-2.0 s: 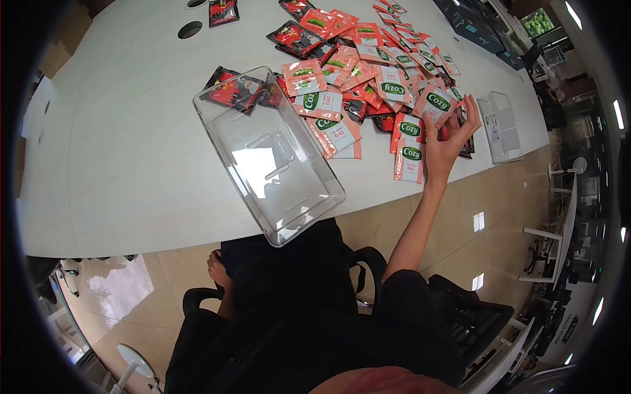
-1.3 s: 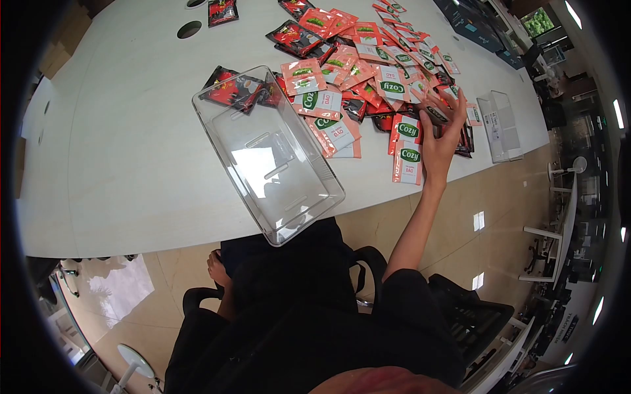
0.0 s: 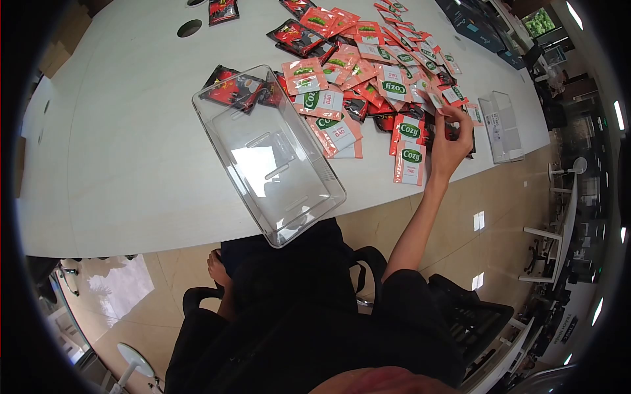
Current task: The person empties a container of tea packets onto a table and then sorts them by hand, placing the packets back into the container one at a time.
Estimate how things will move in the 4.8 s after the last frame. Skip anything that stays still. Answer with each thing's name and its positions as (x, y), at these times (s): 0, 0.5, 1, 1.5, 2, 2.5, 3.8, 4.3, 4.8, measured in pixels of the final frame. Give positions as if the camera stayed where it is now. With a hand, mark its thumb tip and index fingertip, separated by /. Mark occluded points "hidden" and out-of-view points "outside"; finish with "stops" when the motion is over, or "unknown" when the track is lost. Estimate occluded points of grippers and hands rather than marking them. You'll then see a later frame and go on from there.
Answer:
stack of pink Cozy tea packets: (434, 98) (432, 91) (430, 88) (438, 87) (441, 89) (441, 86) (436, 84) (442, 74) (455, 42)
right hand: (440, 113)/(446, 107) (439, 110)/(442, 100) (436, 116)/(430, 100) (437, 110)/(432, 102) (437, 112)/(435, 100) (438, 109)/(435, 98) (450, 110)/(437, 101) (435, 91)/(441, 82) (447, 51)/(458, 49)

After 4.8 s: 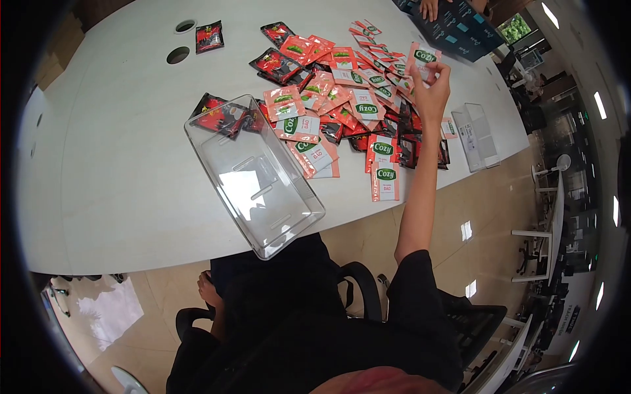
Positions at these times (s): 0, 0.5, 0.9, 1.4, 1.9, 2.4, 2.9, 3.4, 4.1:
stack of pink Cozy tea packets: (423, 61) (413, 87) (417, 83) (407, 76) (404, 78) (395, 69) (374, 76) (380, 66) (233, 86)
left hand: (208, 273)/(208, 274) (210, 274)/(205, 274) (206, 277)/(206, 274) (208, 274)/(207, 274) (209, 274)/(207, 273) (209, 274)/(207, 274) (231, 279)/(221, 277) (266, 173)/(238, 147) (221, 96)/(204, 73)
right hand: (416, 70)/(427, 67) (406, 90)/(415, 81) (418, 88)/(425, 81) (417, 85)/(422, 71) (407, 86)/(412, 77) (410, 75)/(417, 62) (390, 77)/(386, 60) (398, 66)/(393, 44) (267, 100)/(262, 69)

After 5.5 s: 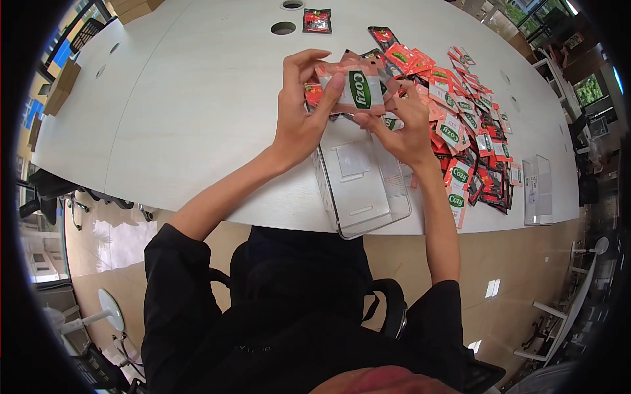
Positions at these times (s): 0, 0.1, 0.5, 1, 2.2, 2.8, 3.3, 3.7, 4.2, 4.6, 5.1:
clear plastic container: (361, 169) (361, 169) (361, 169) (361, 169) (361, 169) (361, 169) (361, 169) (349, 161) (271, 134) (282, 107) (345, 124)
stack of pink Cozy tea packets: (355, 89) (356, 90) (362, 89) (354, 83) (360, 88) (370, 81) (379, 73) (385, 70) (382, 73) (386, 73) (358, 100)
left hand: (338, 76)/(331, 62) (342, 77)/(333, 59) (344, 80)/(355, 60) (347, 80)/(342, 57) (347, 95)/(342, 78) (317, 80)/(293, 62) (328, 149)/(291, 111) (329, 227)/(325, 223) (189, 128)/(195, 121) (218, 68)/(234, 68) (296, 68)/(312, 70)
right hand: (356, 121)/(367, 110) (353, 124)/(366, 112) (357, 122)/(376, 113) (372, 98)/(381, 60) (389, 90)/(389, 73) (389, 87)/(392, 76) (398, 85)/(404, 74) (404, 84)/(413, 73) (402, 84)/(409, 73) (407, 86)/(414, 75) (377, 101)/(372, 83)

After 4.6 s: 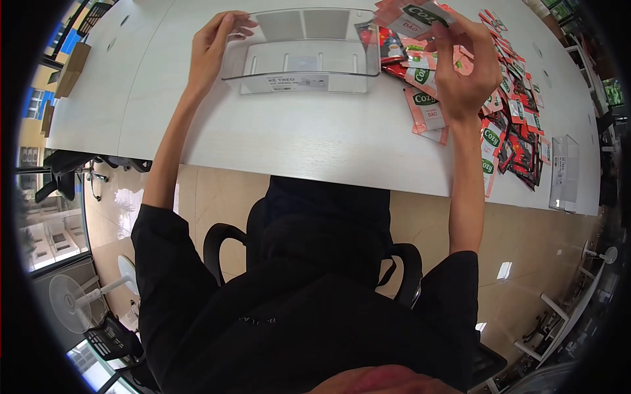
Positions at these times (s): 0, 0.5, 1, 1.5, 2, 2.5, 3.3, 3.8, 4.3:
clear plastic container: (302, 53) (371, 72) (369, 74) (371, 68) (366, 71) (374, 70) stops
stack of pink Cozy tea packets: (414, 18) (384, 46) (331, 44) (325, 43) (333, 39) stops
pink Cozy tea packet: hidden hidden hidden hidden hidden (474, 51) (441, 19) (424, 33) (402, 35)
left hand: (231, 16)/(248, 17) (315, 10)/(333, 14) (308, 8)/(329, 16) (306, 8)/(319, 11) (300, 9)/(309, 8) (304, 13)/(312, 10) (305, 10)/(308, 10) (317, 23)/(316, 18) (314, 17)/(315, 18)
right hand: (438, 30)/(445, 17) (405, 45)/(399, 26) (352, 46)/(349, 24) (345, 66)/(343, 53) (367, 43)/(352, 23) (468, 60)/(473, 45) (449, 31)/(452, 21) (429, 41)/(438, 21) (429, 42)/(424, 24)

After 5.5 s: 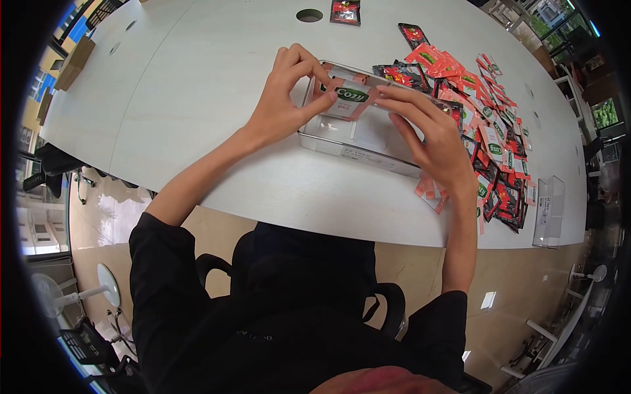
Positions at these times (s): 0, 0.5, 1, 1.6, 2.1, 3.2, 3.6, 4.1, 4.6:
pink Cozy tea packet: (345, 99) (336, 99) (337, 99) (337, 98) (337, 99) (341, 84) stops
pair of pink Cozy tea packets: hidden hidden hidden (474, 89) (474, 81) (401, 96) (376, 118) (379, 107) (368, 100)
left hand: (333, 97)/(327, 89) (320, 105)/(311, 70) (326, 76)/(315, 69) (324, 73)/(316, 72) (322, 71)/(313, 73) (331, 89)/(316, 72) (344, 114)/(335, 107) (335, 103)/(327, 93) (330, 90)/(333, 69)
right hand: (396, 116)/(384, 100) (397, 119)/(385, 102) (461, 102)/(475, 80) (460, 111)/(473, 91) (493, 89)/(497, 77) (425, 115)/(421, 110) (407, 145)/(399, 139) (427, 116)/(420, 95) (413, 112)/(426, 87)

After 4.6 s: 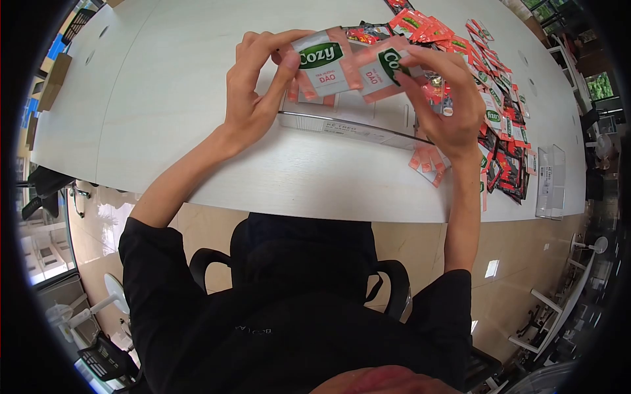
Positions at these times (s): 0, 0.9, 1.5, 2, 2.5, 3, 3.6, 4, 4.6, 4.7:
pair of pink Cozy tea packets: (345, 67) (332, 90) (319, 97) stops
pair of pink Cozy tea packets: hidden hidden hidden hidden hidden (419, 57) (407, 62) (401, 67) (432, 44) (428, 41)
left hand: (304, 62)/(305, 39) (316, 80)/(304, 70) (302, 63)/(289, 39) (287, 41)/(286, 45) stops
right hand: (400, 78)/(412, 47) (388, 86)/(383, 59) (432, 57)/(433, 37) (450, 68)/(456, 59) (440, 65)/(445, 76) (435, 66)/(431, 59) (448, 48)/(414, 59) (409, 76)/(412, 56) (443, 61)/(435, 54) (444, 62)/(436, 57)

